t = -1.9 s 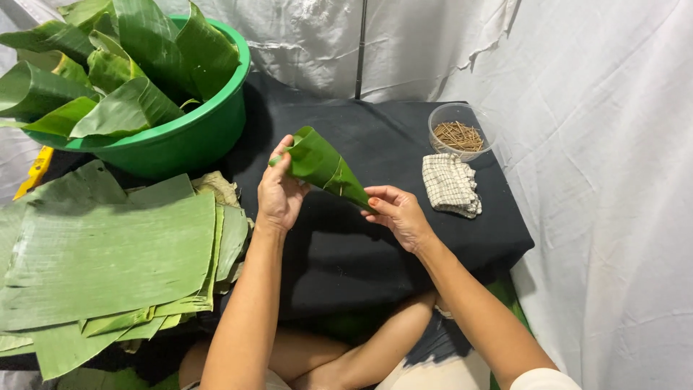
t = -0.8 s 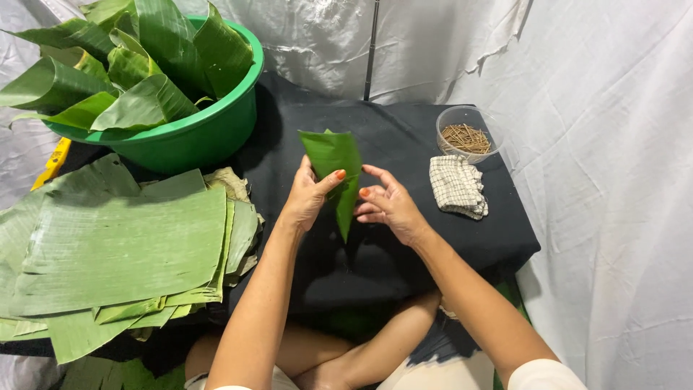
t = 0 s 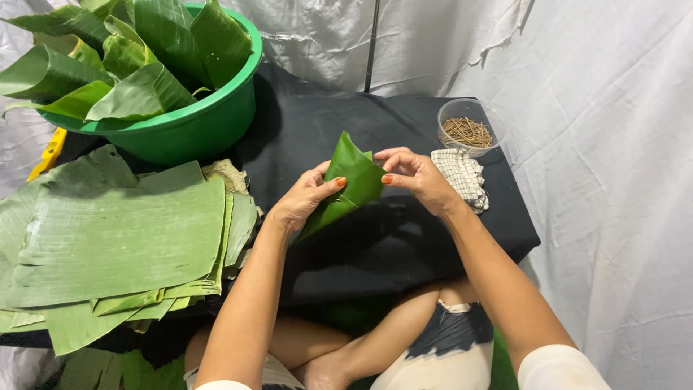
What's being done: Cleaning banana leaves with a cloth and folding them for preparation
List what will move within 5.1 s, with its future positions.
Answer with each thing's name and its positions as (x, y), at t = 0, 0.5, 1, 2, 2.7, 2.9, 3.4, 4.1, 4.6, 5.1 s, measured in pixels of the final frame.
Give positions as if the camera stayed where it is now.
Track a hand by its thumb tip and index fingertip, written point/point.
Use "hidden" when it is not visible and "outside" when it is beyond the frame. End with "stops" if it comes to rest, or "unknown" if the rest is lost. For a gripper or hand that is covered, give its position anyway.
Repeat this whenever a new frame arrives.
folded banana leaf cone: (346, 182) (356, 175) (373, 178) (317, 167) (280, 133) (271, 128) (284, 67) (233, 74) (233, 90) (222, 85)
left hand: (344, 180)/(347, 162) (359, 187)/(351, 147) (333, 199)/(338, 175) (271, 166)/(274, 158) (228, 164)/(226, 155) (215, 158)/(212, 151) (231, 120)/(226, 89) (226, 121)/(210, 87) (204, 120)/(193, 82) (186, 135)/(180, 131)
right hand: (380, 178)/(383, 172) (396, 146)/(377, 156) (390, 173)/(391, 159) (336, 153)/(334, 144) (301, 115)/(302, 111) (294, 106)/(296, 100) (314, 44)/(318, 40) (244, 52)/(245, 47) (238, 80)/(243, 77) (232, 84)/(241, 56)

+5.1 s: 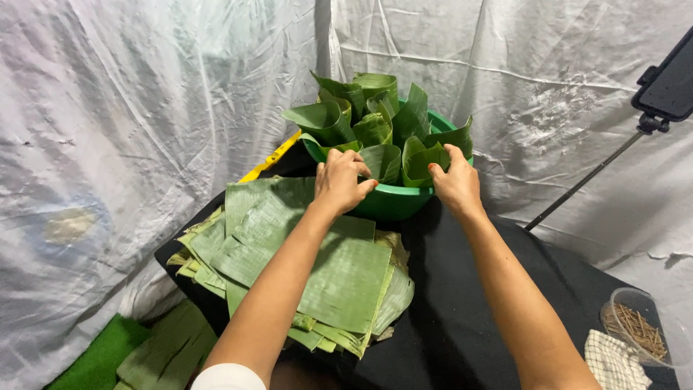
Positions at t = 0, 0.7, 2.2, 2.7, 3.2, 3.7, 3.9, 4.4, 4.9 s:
flat rectangular banana leaf: (312, 265) (312, 265) (338, 265) (430, 285) (519, 318) (526, 332) (525, 334) (520, 334) (526, 335)
white checkered cloth: (615, 363) (615, 363) (615, 363) (615, 363) (615, 363) (599, 338) (601, 346) (493, 297) (456, 281)
left hand: (372, 186)/(367, 180) (317, 178)/(324, 166) (263, 210)/(267, 207) (343, 231)/(348, 224) (420, 270)/(426, 259) (424, 277)/(427, 271) (422, 279)/(427, 265) (424, 283)/(429, 272) (429, 286)/(430, 274)
right hand: (432, 166)/(446, 148) (384, 222)/(386, 200) (423, 255)/(424, 247) (503, 269)/(506, 263) (583, 303)/(588, 299) (585, 350)/(583, 329) (610, 351)/(599, 333) (497, 308)/(485, 289) (456, 295)/(446, 276)

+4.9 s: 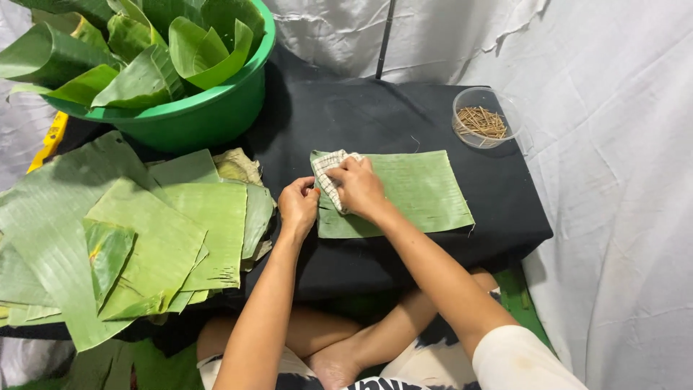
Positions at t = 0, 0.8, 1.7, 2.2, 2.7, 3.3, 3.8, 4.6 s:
flat rectangular banana leaf: (392, 194) (385, 193) (385, 193) (387, 193) (388, 194) (389, 191) (379, 189) (387, 189)
white checkered cloth: (335, 177) (380, 193) (415, 191) (402, 169) (384, 180) (396, 180) (412, 171) (329, 171)
left hand: (318, 193)/(316, 181) (314, 193)/(315, 182) (314, 192)/(316, 182) (317, 193)/(317, 183) (316, 192)/(316, 182) (320, 191)/(317, 172) (439, 194)/(419, 181) (352, 187)/(334, 162)
right hand: (343, 189)/(328, 176) (391, 208)/(372, 193) (424, 201)/(408, 187) (414, 178)/(397, 166) (393, 187)/(377, 174) (450, 179)/(450, 160) (448, 181)/(448, 162) (455, 183)/(452, 162)

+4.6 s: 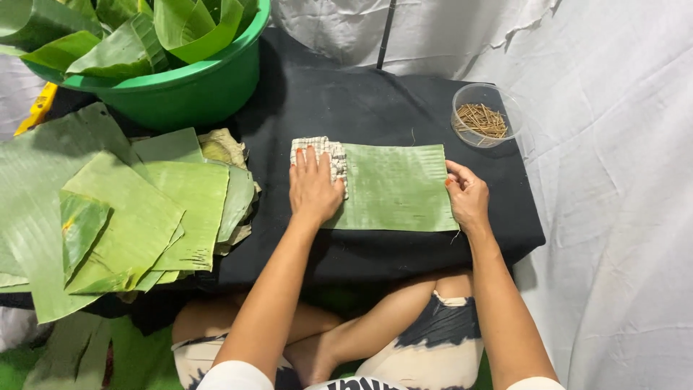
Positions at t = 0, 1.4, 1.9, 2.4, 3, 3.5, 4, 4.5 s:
white checkered cloth: (318, 164) (406, 172) (336, 165) (398, 177) (337, 171) (397, 177) (392, 180) (340, 175)
left hand: (339, 182)/(323, 155) (422, 192)/(414, 164) (356, 180)/(347, 155) (414, 199)/(409, 172) (357, 187)/(346, 161) (410, 183)/(402, 159) (306, 180)/(295, 152) (305, 183)/(310, 173)
right hand: (449, 185)/(446, 163) (447, 184)/(444, 163) (448, 184)/(445, 163) (447, 186)/(443, 164) (446, 185)/(443, 163) (446, 183)/(444, 162) (443, 182)/(440, 163) (336, 190)/(331, 167)

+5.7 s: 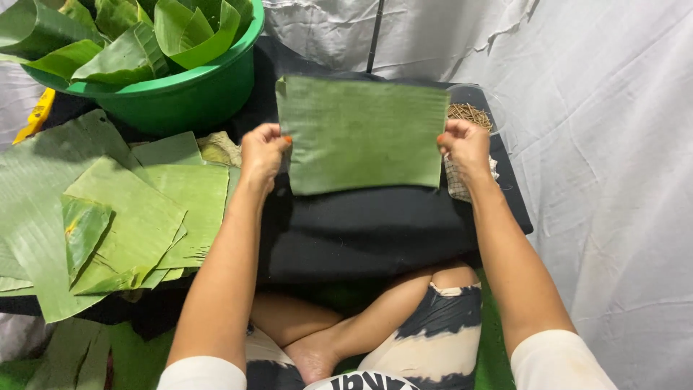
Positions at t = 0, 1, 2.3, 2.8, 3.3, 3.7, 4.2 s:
flat rectangular banana leaf: (364, 134) (360, 169) stops
white checkered cloth: (466, 180) (464, 163) (370, 155) (340, 170) (397, 171) (338, 163) (405, 146)
left hand: (290, 141)/(291, 131) (292, 176)/(297, 167) stops
right hand: (439, 139)/(440, 124) (466, 170)/(460, 154) (376, 167)/(361, 157) (346, 185)/(331, 172) (404, 186)/(389, 170) (340, 179)/(324, 167) (409, 160)/(396, 146)

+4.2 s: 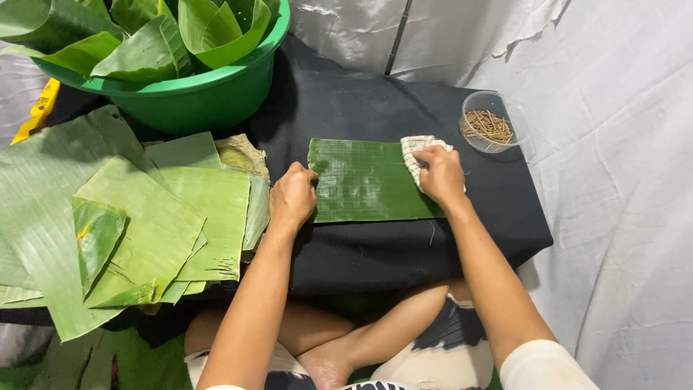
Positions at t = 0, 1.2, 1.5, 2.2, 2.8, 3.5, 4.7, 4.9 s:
white checkered cloth: (424, 158) (375, 172) (367, 185) (359, 185) (386, 163) (404, 165) (412, 166) (412, 162)
left hand: (308, 186)/(315, 180) (304, 186)/(311, 179) (303, 186)/(310, 179) (303, 187)/(309, 180) (303, 188)/(310, 182) (304, 188)/(312, 183) (401, 177)/(394, 153) (442, 186)/(421, 154)
right hand: (426, 172)/(413, 158) (369, 182)/(358, 170) (363, 201)/(349, 186) (354, 203)/(338, 186) (384, 173)/(370, 161) (421, 164)/(408, 145) (439, 169)/(437, 157) (440, 171)/(436, 159)

